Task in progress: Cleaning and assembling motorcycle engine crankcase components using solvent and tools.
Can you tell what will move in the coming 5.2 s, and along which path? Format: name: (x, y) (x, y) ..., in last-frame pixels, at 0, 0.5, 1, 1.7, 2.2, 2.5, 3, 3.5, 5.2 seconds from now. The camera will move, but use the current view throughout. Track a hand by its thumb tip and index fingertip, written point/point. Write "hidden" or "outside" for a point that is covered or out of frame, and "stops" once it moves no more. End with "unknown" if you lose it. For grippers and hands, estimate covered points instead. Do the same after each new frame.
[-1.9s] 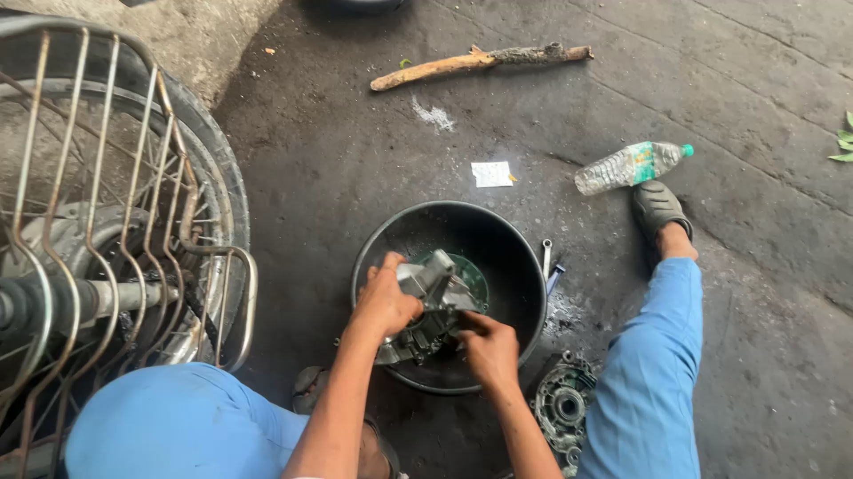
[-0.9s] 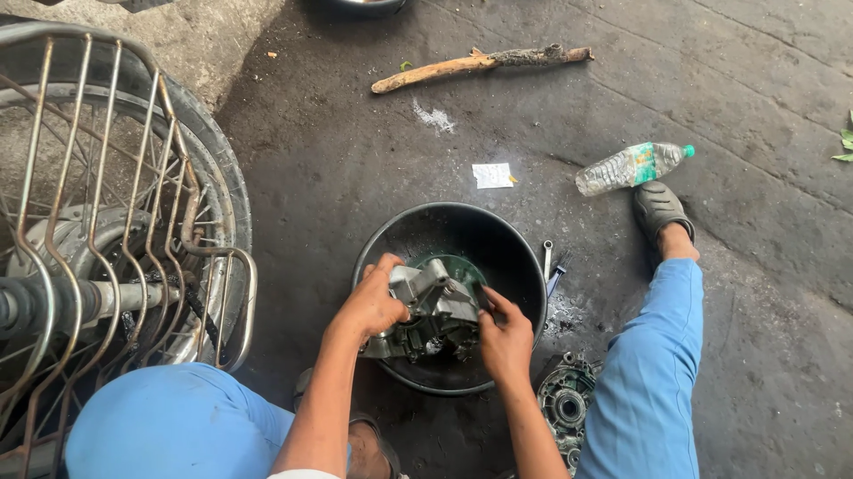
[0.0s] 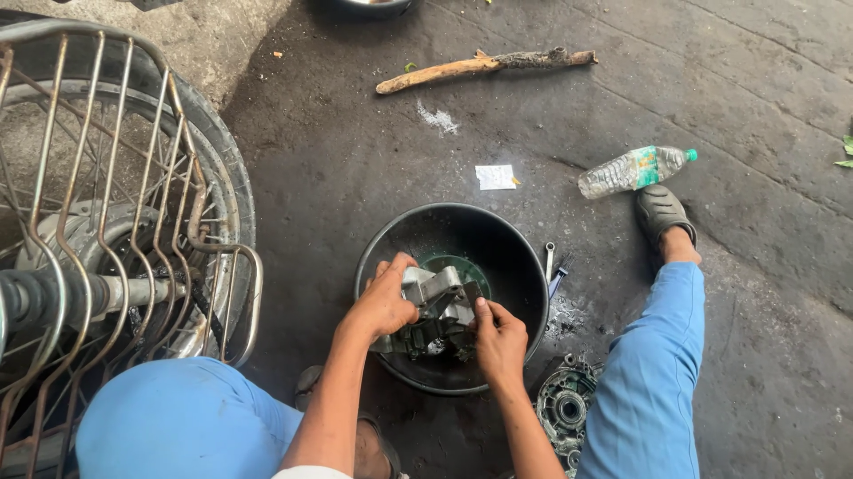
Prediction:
silver crankcase half with pointed mounting arm: (431, 310) (426, 308) (424, 310) (419, 309) (415, 307) (413, 307) (413, 308) (413, 309) (421, 309)
flat metal scraper blade: (475, 295) (496, 318) (477, 309) (470, 311) (445, 353) (464, 353) (436, 436) (426, 411) (426, 396)
left hand: (411, 320)/(417, 274) (405, 302)/(378, 256) (407, 296)/(375, 255) (401, 297)/(366, 258) (392, 293)/(362, 261) (390, 295)/(363, 261) (391, 296)/(367, 265) (392, 295)/(367, 265) (377, 292)/(376, 299)
right hand: (480, 300)/(477, 303) (494, 330)/(501, 314) (485, 319)/(485, 313) (482, 325)/(482, 313) (464, 358)/(452, 346) (482, 359)/(475, 343) (425, 423)/(454, 421) (439, 419)/(433, 407) unknown

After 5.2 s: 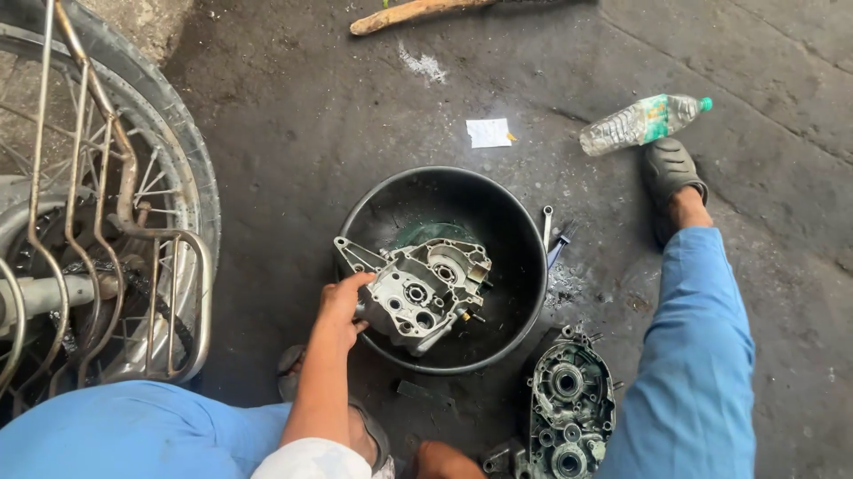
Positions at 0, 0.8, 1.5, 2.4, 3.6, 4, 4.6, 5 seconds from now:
silver crankcase half with pointed mounting arm: (420, 289) (421, 291) (426, 291) (457, 263) (453, 256) (444, 272) (418, 287) (418, 287)
dark crankcase half with bearings: (569, 410) (569, 410) (585, 410) (626, 399) (568, 357) stops
dark grey rag: hidden hidden hidden hidden hidden hidden (542, 355) (572, 315)
left hand: (371, 273)/(370, 279) (372, 276)/(368, 281) (378, 274)/(370, 280) (441, 230)/(386, 244) (430, 233)/(375, 230) (404, 262)/(371, 245) (478, 260)/(520, 278) (574, 345)/(574, 314)

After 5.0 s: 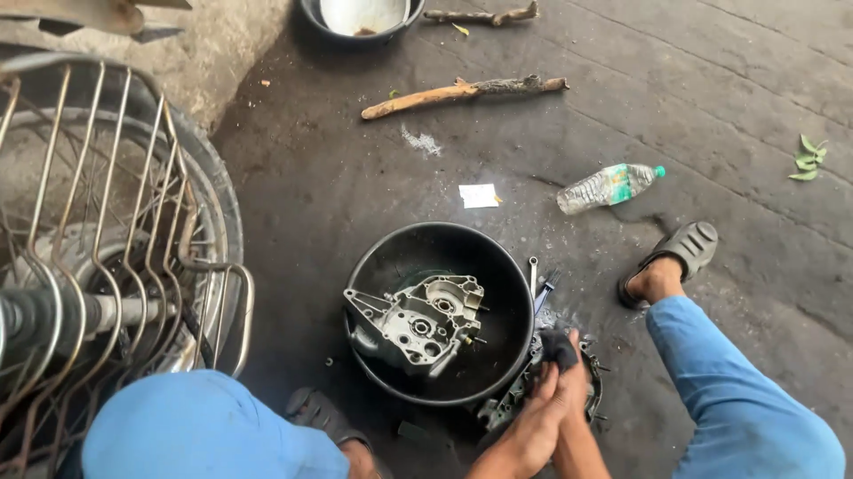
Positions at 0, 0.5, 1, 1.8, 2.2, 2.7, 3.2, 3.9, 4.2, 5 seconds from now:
silver crankcase half with pointed mounting arm: (421, 321) (421, 321) (422, 327) (404, 348) (407, 339) (405, 326) (418, 347) (416, 349) (415, 352) (419, 342)
dark grey rag: (557, 350) (508, 350) (518, 366) (486, 319) (474, 307) (518, 276) (492, 338) (440, 373) (423, 336) (412, 346)
left hand: (555, 371)/(557, 347) (456, 330)/(466, 329) (427, 332)/(387, 360) (411, 369)/(377, 377) (418, 364)/(375, 385) (423, 347)/(376, 360) (411, 368)/(381, 376) (413, 380)/(379, 377) (413, 383)/(386, 375) (411, 382)/(385, 371)
right hand: (551, 325)/(561, 313) (514, 358)/(497, 351) (542, 358)/(536, 353) (501, 299)/(503, 297) (481, 302)/(472, 294) (519, 250)/(513, 246) (495, 336)/(496, 323) (444, 373)/(427, 370) (425, 338)/(418, 327) (421, 345)/(413, 336)

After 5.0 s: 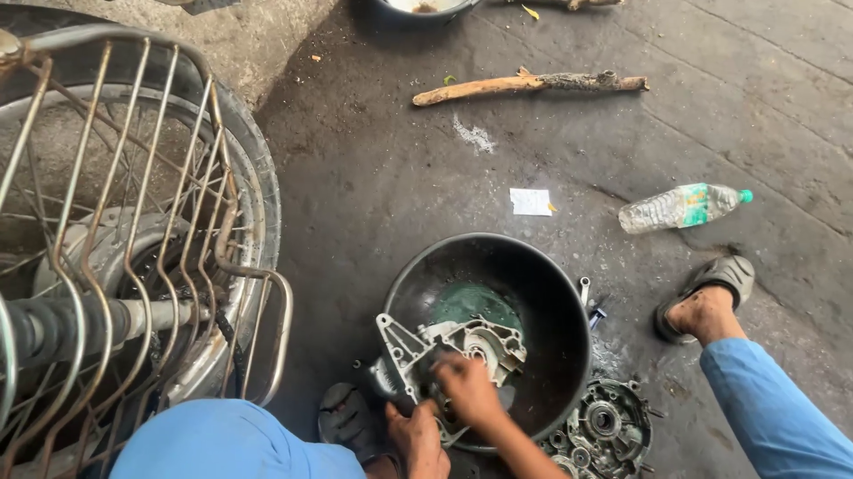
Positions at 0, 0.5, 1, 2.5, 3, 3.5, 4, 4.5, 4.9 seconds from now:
silver crankcase half with pointed mounting arm: (444, 363) (457, 367) (452, 352) (480, 331) (479, 330) (478, 329) (460, 322) (449, 329) (447, 337)
dark grey rag: (437, 369) (484, 409) (466, 353) (497, 349) (492, 342) (476, 361) (451, 379) (443, 398) (472, 383)
left hand: (432, 405)/(404, 387) (439, 401)/(417, 373) (458, 384)/(423, 363) (474, 357)/(454, 312) (473, 355)/(453, 314) (469, 358)/(447, 311) (450, 346)/(429, 302) (440, 347)/(422, 305) (436, 345)/(421, 306)
right hand: (447, 369)/(439, 357) (497, 399)/(486, 391) (475, 390)/(462, 356) (487, 363)/(491, 341) (472, 365)/(478, 341) (471, 367)/(466, 359) (455, 397)/(440, 369) (440, 418)/(438, 364) (466, 405)/(465, 381)

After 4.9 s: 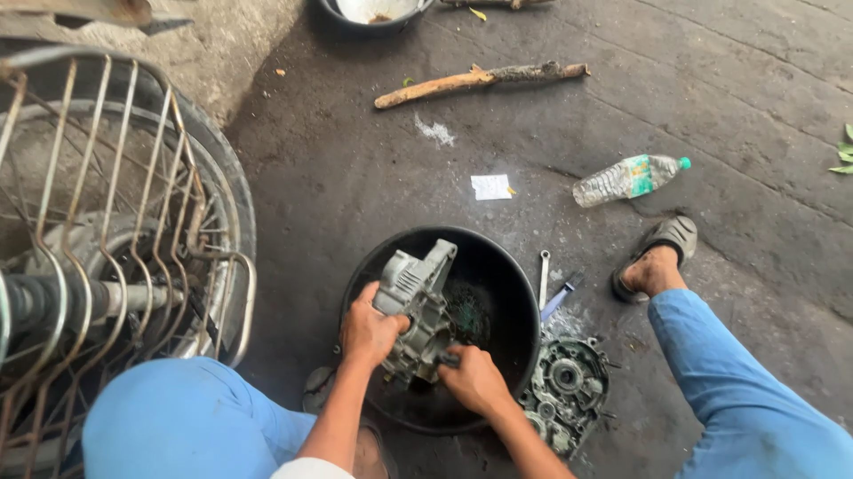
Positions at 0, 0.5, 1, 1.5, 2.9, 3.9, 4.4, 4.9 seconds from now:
silver crankcase half with pointed mounting arm: (416, 313) (417, 311) (414, 307) (418, 305) (432, 311) (443, 310) (450, 296) (444, 312)
dark grey rag: (446, 357) (413, 389) (451, 340) (411, 366) (465, 253) (441, 278) (434, 293) (471, 280)
left hand: (405, 321)/(391, 288) (406, 326)/(389, 290) (409, 318)/(388, 288) (417, 297)/(391, 288) (400, 284)/(404, 289) (415, 280)/(422, 286) (432, 282)/(391, 267) (436, 288)/(395, 270)
right hand: (442, 376)/(441, 356) (415, 415)/(402, 358) (441, 346)/(439, 340) (422, 399)/(406, 360) (490, 294)/(465, 258) (458, 340)/(428, 281) (454, 353)/(437, 293) (487, 327)/(460, 273)

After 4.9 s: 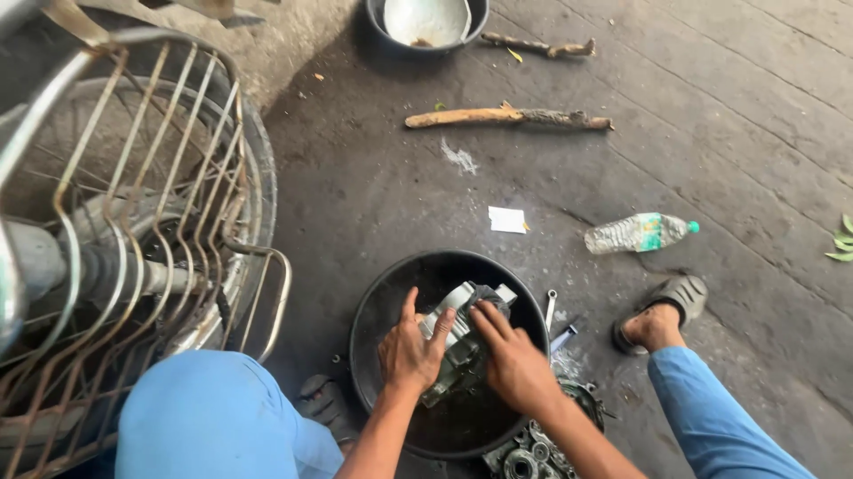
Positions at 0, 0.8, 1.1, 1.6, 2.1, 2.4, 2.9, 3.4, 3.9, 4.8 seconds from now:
silver crankcase half with pointed mounting arm: (457, 335) (467, 331) (467, 321) (479, 320) (433, 336) (424, 334) (439, 347) (418, 333) (427, 335) (440, 345)
dark grey rag: (486, 307) (470, 324) (454, 335) (461, 342) (500, 353) (462, 343) (506, 409) (447, 323) (450, 347) (497, 335)
left hand: (456, 311)/(410, 286) (457, 309)/(433, 294) (481, 273)/(468, 292) (488, 307)/(491, 291) (419, 283)/(397, 281) (405, 295)/(383, 300) (417, 309)/(388, 310) stops
right hand: (496, 356)/(477, 298) (459, 366)/(450, 316) (451, 365)/(440, 322) (434, 371)/(428, 352) (533, 342)/(513, 348) (443, 389)/(440, 350) (524, 377)/(509, 372) (424, 322)/(436, 295) (464, 262)/(468, 272) (508, 345)/(504, 309)

